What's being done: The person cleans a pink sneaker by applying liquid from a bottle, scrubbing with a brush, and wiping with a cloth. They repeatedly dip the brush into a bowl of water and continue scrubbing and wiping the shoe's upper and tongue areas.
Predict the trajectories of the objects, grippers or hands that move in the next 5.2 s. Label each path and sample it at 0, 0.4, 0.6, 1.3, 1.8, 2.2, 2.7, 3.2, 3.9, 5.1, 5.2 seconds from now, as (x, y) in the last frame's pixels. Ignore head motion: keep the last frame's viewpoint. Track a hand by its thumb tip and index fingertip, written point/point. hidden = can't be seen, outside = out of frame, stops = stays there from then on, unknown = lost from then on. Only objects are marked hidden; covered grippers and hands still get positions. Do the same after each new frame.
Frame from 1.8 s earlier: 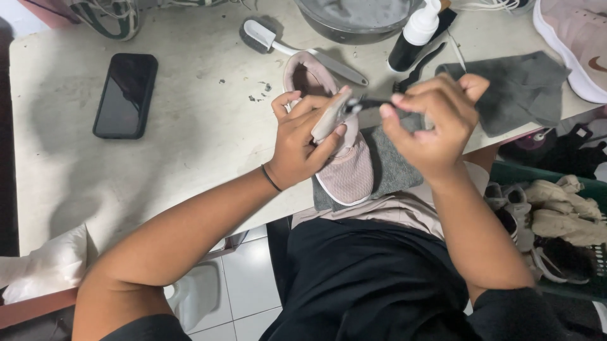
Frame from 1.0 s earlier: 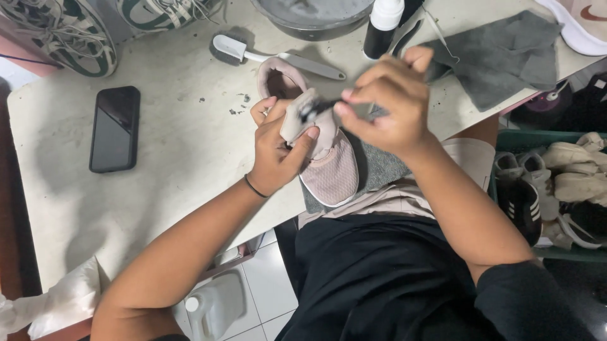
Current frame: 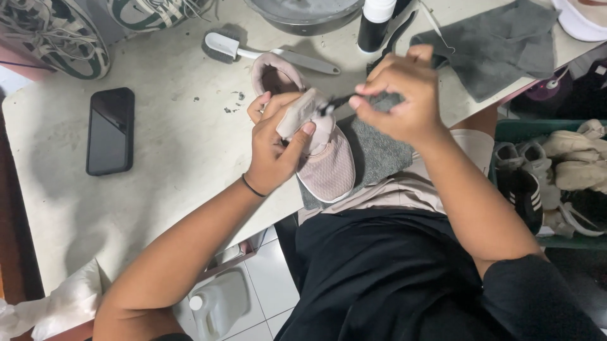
small black brush: (353, 98) (345, 109) (350, 96) (369, 100) (354, 97) (351, 104) (356, 89) (353, 88) (352, 95) (347, 85) (333, 112)
left hand: (308, 125)/(311, 100) (312, 123)/(313, 97) (312, 124)/(313, 98) (315, 123)/(311, 100) (311, 122)/(308, 100) (313, 120)/(312, 100) (309, 120)/(316, 98) (308, 122)/(316, 95) (304, 127)/(306, 87) (318, 115)/(316, 80) (322, 120)/(317, 82)
right hand: (350, 95)/(365, 98) (344, 100)/(360, 104) (343, 97)/(360, 103) (362, 100)/(372, 99) (351, 95)/(357, 94) (358, 94)/(367, 96) (350, 82)/(370, 88) (344, 86)/(366, 89) (349, 88)/(368, 92) (338, 89)/(361, 92) (329, 103)/(352, 106)

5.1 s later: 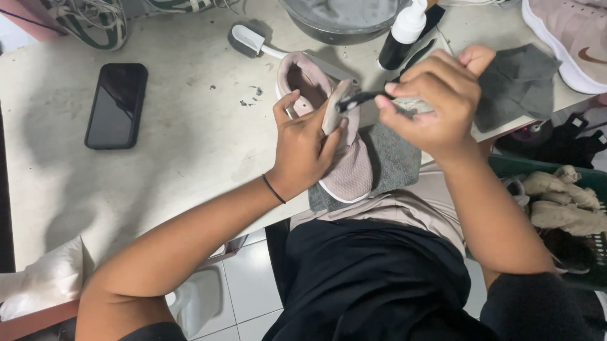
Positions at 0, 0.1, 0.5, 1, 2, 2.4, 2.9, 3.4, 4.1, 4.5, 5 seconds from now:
small black brush: (377, 95) (360, 119) (411, 68) (420, 104) (414, 108) (357, 130) (366, 112) (369, 107) (390, 92) (374, 99) (374, 99)
left hand: (340, 120)/(346, 86) (343, 126)/(347, 88) (336, 121)/(336, 90) (329, 102)/(327, 81) (343, 129)/(325, 122) (353, 141)/(328, 131) (348, 132)/(336, 134) (343, 126)/(347, 105) (317, 109)/(321, 96) (332, 114)/(333, 113) (326, 112)/(325, 123)
right hand: (369, 98)/(389, 103) (357, 110)/(378, 116) (406, 72)/(421, 83) (415, 100)/(422, 104) (404, 109)/(413, 110) (357, 129)/(366, 128) (360, 119)/(369, 120) (360, 112)/(370, 114) (390, 88)/(397, 90) (364, 102)/(376, 107) (371, 98)/(380, 101)

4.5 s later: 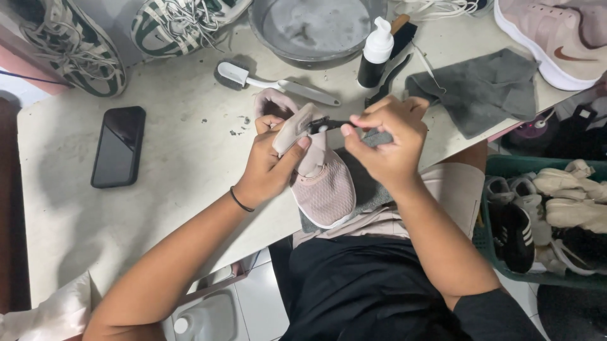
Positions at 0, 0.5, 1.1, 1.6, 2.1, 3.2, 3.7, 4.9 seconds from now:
pink knit sneaker: (310, 158) (310, 159) (312, 170) (317, 167) (321, 169) (322, 170) (323, 170) (276, 129)
small black brush: (345, 123) (346, 122) (365, 126) (348, 138) (349, 150) (353, 151) (354, 140) hidden
gray cloth: (365, 186) (365, 186) (365, 186) (365, 186) (365, 186) (365, 186) (365, 186) (371, 124)
left hand: (310, 139)/(312, 138) (304, 138)/(305, 147) (314, 151)/(319, 124) (307, 147)/(312, 112) (310, 153)/(320, 122) (308, 156)/(327, 133) (311, 157)/(326, 130) (258, 98)/(252, 77)
right hand: (336, 127)/(348, 130) (344, 122)/(354, 124) (370, 118)/(373, 119) (346, 135)/(351, 135) (352, 140)/(358, 142) (355, 149)/(364, 148) (362, 130)/(370, 133) (386, 100)/(385, 92)

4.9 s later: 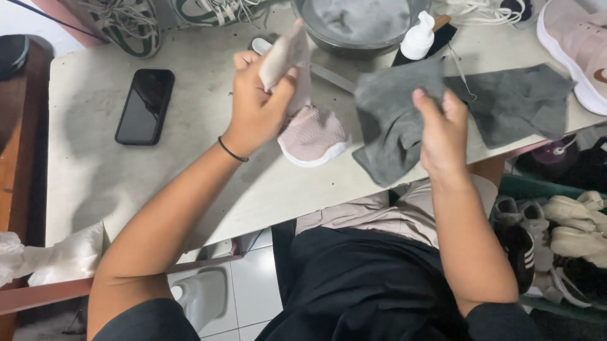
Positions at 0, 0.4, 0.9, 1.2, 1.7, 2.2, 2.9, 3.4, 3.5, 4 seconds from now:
pink knit sneaker: (303, 109) (315, 132) (299, 127) (293, 125) (295, 137) (300, 139) (326, 139) (324, 151) (323, 151) (321, 158)
gray cloth: (396, 118) (373, 95) (351, 120) (342, 112) (358, 122) (370, 118) (432, 116) (402, 128) stops
left hand: (291, 76)/(289, 54) (332, 123)/(333, 77) (351, 149)/(347, 114) (353, 156)/(348, 143) (354, 160)/(361, 140) (355, 151)/(361, 122) (337, 132)/(344, 87) (309, 123)/(323, 84) (304, 122)/(320, 84) (305, 127)/(322, 95)
right hand: (415, 97)/(415, 90) (357, 117)/(362, 109) (332, 151)/(356, 100) (354, 115)/(345, 96) (394, 111)/(371, 136) (390, 124)/(376, 92) (496, 93)/(454, 74) (447, 106)/(422, 107) stops

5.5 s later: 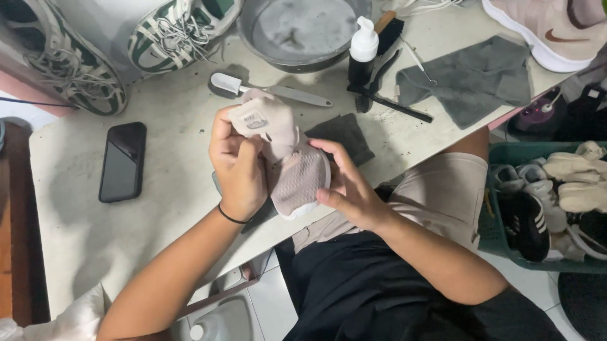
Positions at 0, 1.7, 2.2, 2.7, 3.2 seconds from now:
small black brush: (395, 106) (289, 41) (292, 39) (295, 37) hidden
left hand: (252, 140)/(246, 119) (254, 152)/(252, 153) (247, 144)/(246, 146) (248, 145)/(247, 147) (253, 139)/(253, 139)
right hand: (319, 195)/(312, 140) (329, 38)/(319, 47) outside (327, 33)/(308, 33) (320, 13)/(317, 24)

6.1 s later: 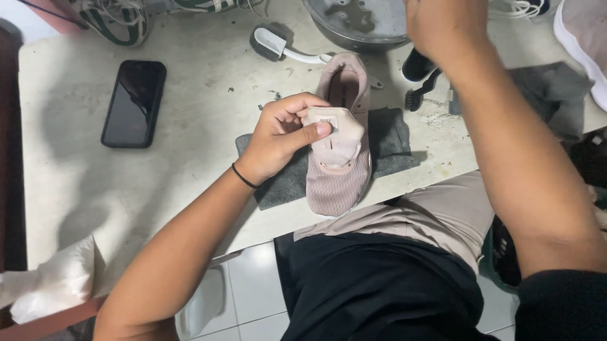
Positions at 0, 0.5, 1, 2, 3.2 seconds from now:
pink knit sneaker: (338, 140) (316, 146) (322, 169) (327, 167) (329, 165)
small black brush: hidden (414, 63) (418, 176) (390, 148) (387, 145)
left hand: (327, 128)/(330, 117) (302, 119)/(311, 110) (346, 152)/(352, 153) (352, 149)/(355, 156) (353, 147)/(351, 155)

